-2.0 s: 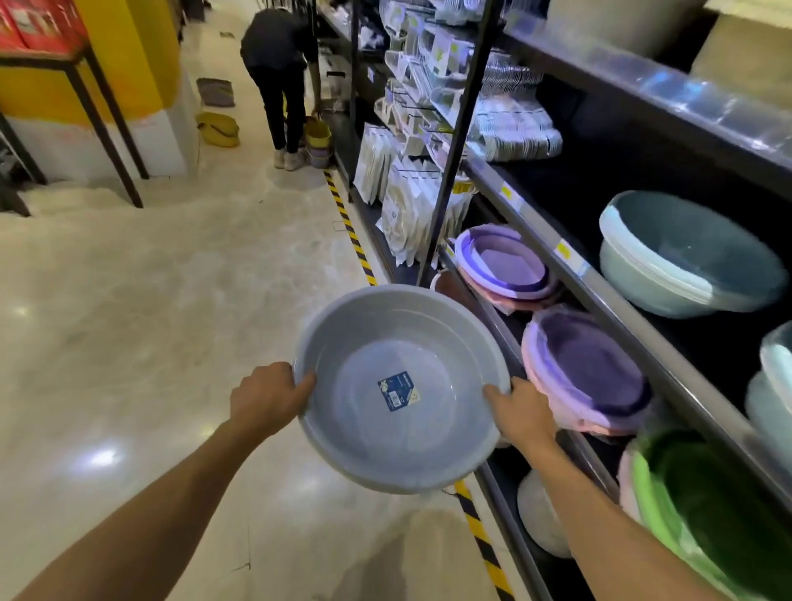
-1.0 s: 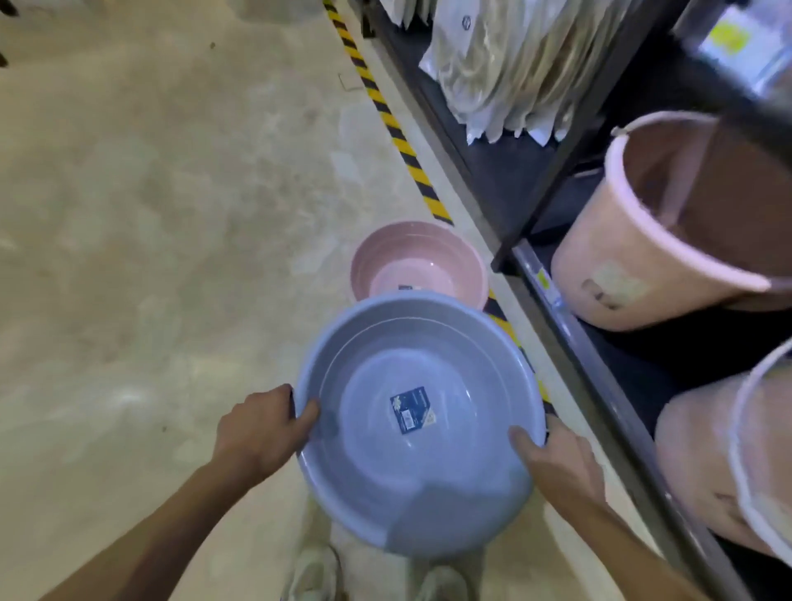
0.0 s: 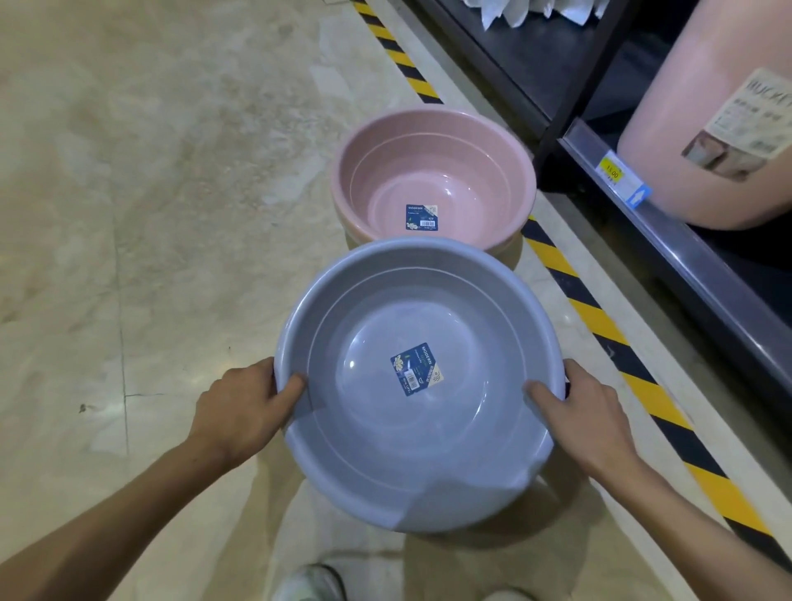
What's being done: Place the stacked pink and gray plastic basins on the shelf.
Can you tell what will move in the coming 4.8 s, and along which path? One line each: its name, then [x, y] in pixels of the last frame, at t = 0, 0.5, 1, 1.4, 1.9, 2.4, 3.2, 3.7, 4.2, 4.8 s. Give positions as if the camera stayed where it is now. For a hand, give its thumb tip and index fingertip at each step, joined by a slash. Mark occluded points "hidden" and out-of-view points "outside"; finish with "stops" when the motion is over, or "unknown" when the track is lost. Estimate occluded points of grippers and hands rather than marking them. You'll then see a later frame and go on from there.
gray-blue plastic basins: [420, 383] [417, 412] [415, 407] [411, 407] [411, 407] [411, 407] [411, 407] [411, 407] hidden hidden
pink plastic basins: [434, 186] [434, 186] [434, 186] [434, 186] [432, 202] [435, 178] [430, 185] [426, 338] [420, 386] [418, 398]
left hand: [299, 369]/[278, 395] [294, 393]/[279, 423] [302, 353]/[277, 383] [352, 183]/[326, 222] [353, 200]/[348, 219] [347, 172]/[343, 188] [276, 188]/[262, 223] [279, 351]/[262, 390] [287, 409]/[282, 436] [295, 400]/[289, 437]
right hand: [532, 385]/[544, 394] [530, 410]/[545, 419] [528, 365]/[536, 368] [520, 196]/[531, 217] [500, 206]/[508, 213] [509, 179]/[523, 191] [578, 174]/[583, 195] [570, 355]/[589, 377] [549, 406]/[571, 426] [533, 411]/[531, 411]

